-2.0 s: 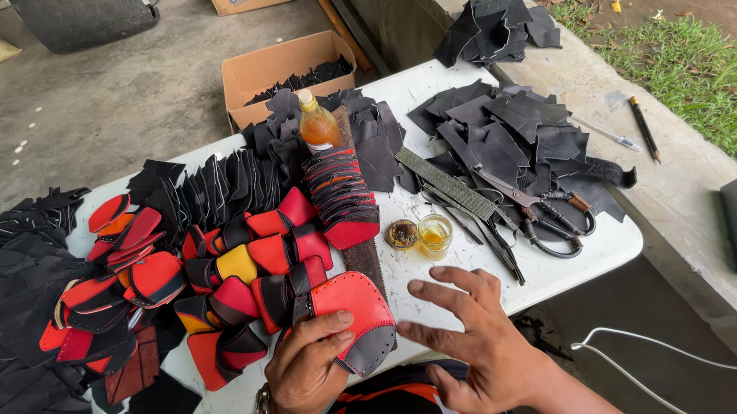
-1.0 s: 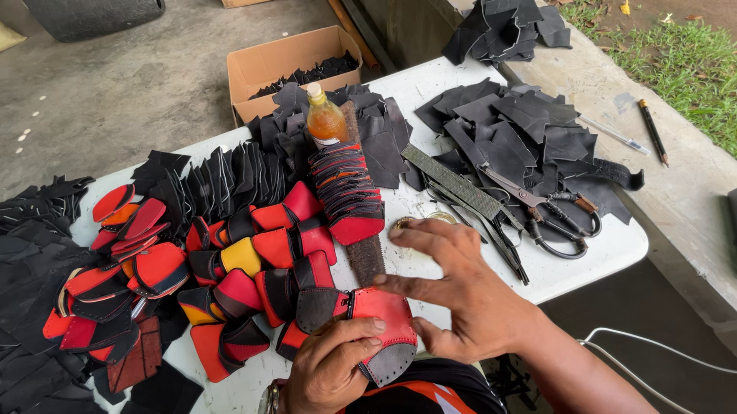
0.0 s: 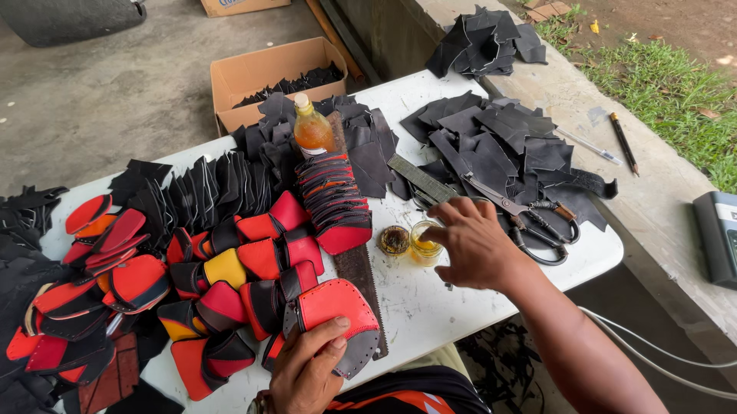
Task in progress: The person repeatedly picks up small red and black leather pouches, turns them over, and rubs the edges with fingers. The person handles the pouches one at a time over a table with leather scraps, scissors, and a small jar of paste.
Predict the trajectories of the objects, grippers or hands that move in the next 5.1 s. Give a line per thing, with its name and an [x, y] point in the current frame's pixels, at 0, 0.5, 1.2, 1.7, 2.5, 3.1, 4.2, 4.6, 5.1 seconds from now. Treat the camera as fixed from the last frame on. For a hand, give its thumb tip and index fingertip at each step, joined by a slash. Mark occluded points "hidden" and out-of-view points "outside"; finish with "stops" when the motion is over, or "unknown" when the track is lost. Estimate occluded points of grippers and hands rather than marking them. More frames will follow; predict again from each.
orange-red and black leather pouch: [341, 323] [343, 318] [353, 316] [342, 303] [338, 293] [352, 329] [375, 352] [367, 332] [361, 321]
left hand: [335, 340]/[340, 335] [344, 338]/[347, 335] [353, 334]/[356, 333] [344, 314]/[346, 312] [332, 315]/[340, 301] [341, 325]/[346, 308] [371, 342]/[374, 331] [358, 325]/[353, 313] [353, 315]/[344, 311]
right hand: [443, 269]/[421, 237] [467, 264]/[442, 242] [442, 354]/[408, 321] [434, 388]/[386, 339] [440, 279]/[427, 238] [454, 280]/[431, 256] [437, 337]/[411, 318] [438, 344]/[402, 307] [428, 345]/[397, 307]

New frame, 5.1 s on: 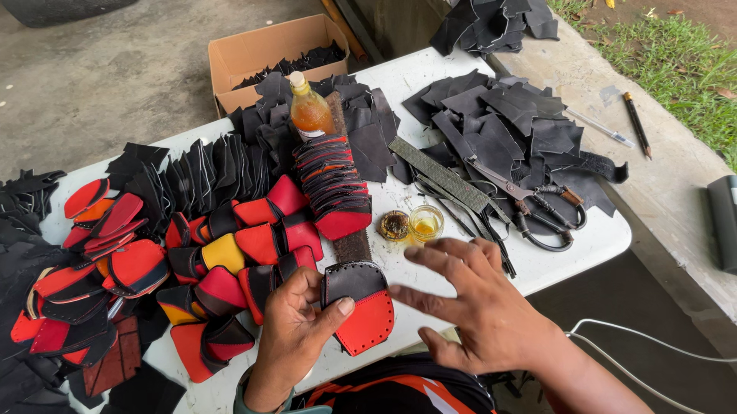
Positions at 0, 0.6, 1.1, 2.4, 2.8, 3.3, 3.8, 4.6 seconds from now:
orange-red and black leather pouch: [358, 307] [332, 277] [320, 271] [341, 289] [337, 280] [329, 267] [324, 262] [331, 258]
left hand: [350, 301]/[340, 296] [323, 283]/[312, 276] [323, 277]/[310, 264] [341, 294]/[326, 283] [337, 287]/[320, 281] [330, 276]/[314, 270] [326, 271]/[309, 269] [328, 266]/[326, 248]
right hand: [425, 332]/[393, 293] [424, 273]/[413, 241] [433, 237]/[431, 232] [422, 316]/[384, 282] [418, 315]/[377, 280] [407, 323]/[369, 284] [411, 314]/[364, 285] [404, 313]/[364, 289]

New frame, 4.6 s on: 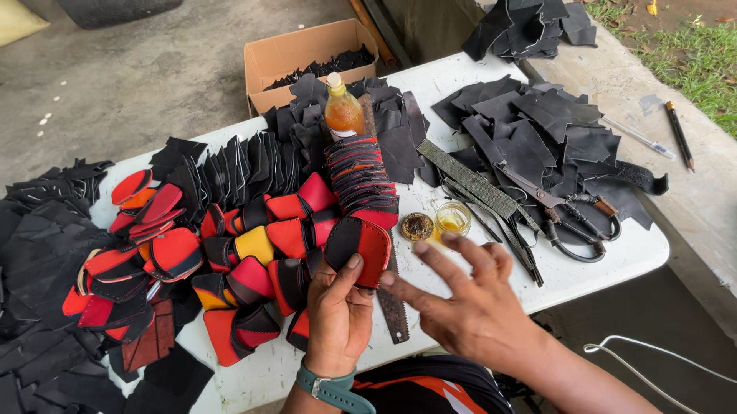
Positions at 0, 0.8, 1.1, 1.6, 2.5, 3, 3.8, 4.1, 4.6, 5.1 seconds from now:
orange-red and black leather pouch: [358, 251] [376, 295] [382, 320] [379, 266] [377, 223] stops
crimson and black leather pouch: [347, 307] [347, 307] [347, 307] [347, 307] [347, 307] [354, 265] [441, 262] [497, 266] [429, 304] [429, 320]
left hand: [353, 259]/[352, 242] [366, 281]/[380, 265] [370, 305]/[387, 293] [368, 263]/[363, 252] [355, 249]/[360, 233] [363, 278]/[356, 254] [387, 286]/[403, 282] [392, 289]/[411, 267] [404, 294]/[404, 287] [416, 318]/[411, 307]
right hand: [427, 310]/[390, 282] [443, 308]/[416, 289] [456, 312]/[426, 290] [473, 288]/[470, 235] [491, 245]/[490, 207] [470, 250]/[446, 231] [528, 221]/[559, 133] [449, 284]/[470, 193] [494, 323]/[458, 278] [455, 352]/[419, 297]

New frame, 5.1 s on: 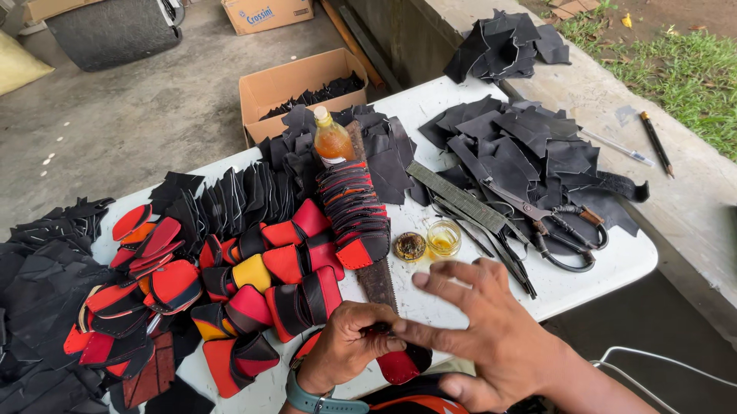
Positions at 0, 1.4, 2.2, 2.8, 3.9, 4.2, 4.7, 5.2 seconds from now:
crimson and black leather pouch: [398, 352] [385, 339] [373, 336] [373, 342] [367, 313] [382, 327] [376, 320] [369, 316]
left hand: [406, 344]/[401, 333] [394, 341]/[388, 312] [378, 330]/[369, 316] [384, 339]/[377, 322] [373, 310]/[368, 285] [383, 319]/[377, 296] [375, 311]/[377, 288] [371, 307]/[371, 284]
right hand: [439, 379]/[402, 324] [468, 371]/[436, 311] [418, 378]/[404, 323] [430, 391]/[413, 335] [469, 307]/[453, 276] [445, 370]/[410, 322] [424, 368]/[397, 327] [414, 364]/[399, 327]

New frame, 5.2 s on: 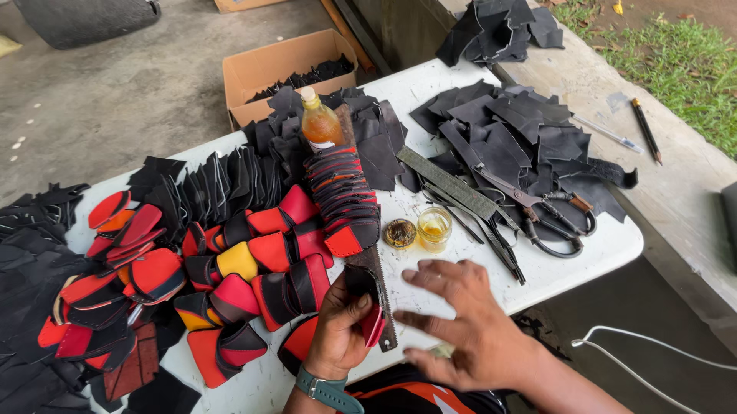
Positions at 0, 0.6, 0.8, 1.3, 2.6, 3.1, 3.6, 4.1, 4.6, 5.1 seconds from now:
crimson and black leather pouch: [365, 305] [349, 299] [359, 295] [363, 295] [353, 285] [358, 289] [353, 285] [346, 277] [346, 290] [357, 284]
left hand: [365, 296]/[365, 272] [344, 293]/[345, 274] [358, 303]/[355, 270] [368, 293]/[364, 272] [361, 286]/[355, 267] [361, 292]/[360, 263] [358, 282]/[353, 262] [345, 282]/[341, 259] [350, 293]/[341, 270] [362, 281]/[358, 261]
right hand: [409, 353]/[395, 315] [449, 260]/[432, 239] [467, 258]/[442, 243] [453, 349]/[422, 308] [403, 344]/[385, 302] [401, 320]/[382, 267] [402, 376]/[374, 323] [436, 261]/[435, 235] [465, 251]/[442, 237] [444, 362]/[409, 313]

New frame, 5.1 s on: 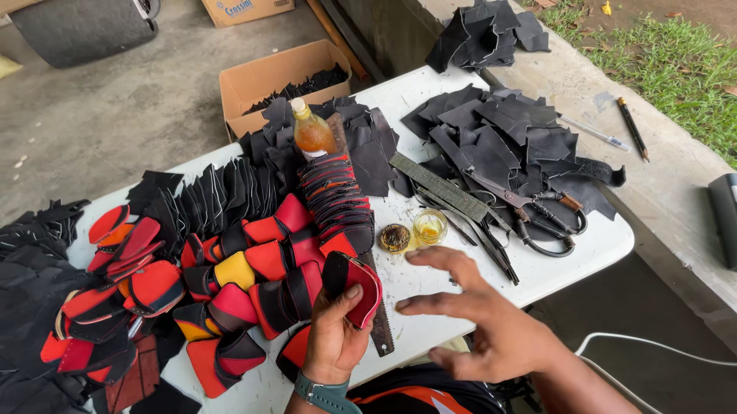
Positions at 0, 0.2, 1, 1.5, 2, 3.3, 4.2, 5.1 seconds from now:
right hand: [437, 360]/[401, 313] [415, 338]/[386, 280] [412, 334]/[391, 287] [394, 321]/[374, 286] [455, 248]/[445, 237] [451, 300]/[425, 264] [411, 326]/[374, 305] [439, 269]/[423, 235]

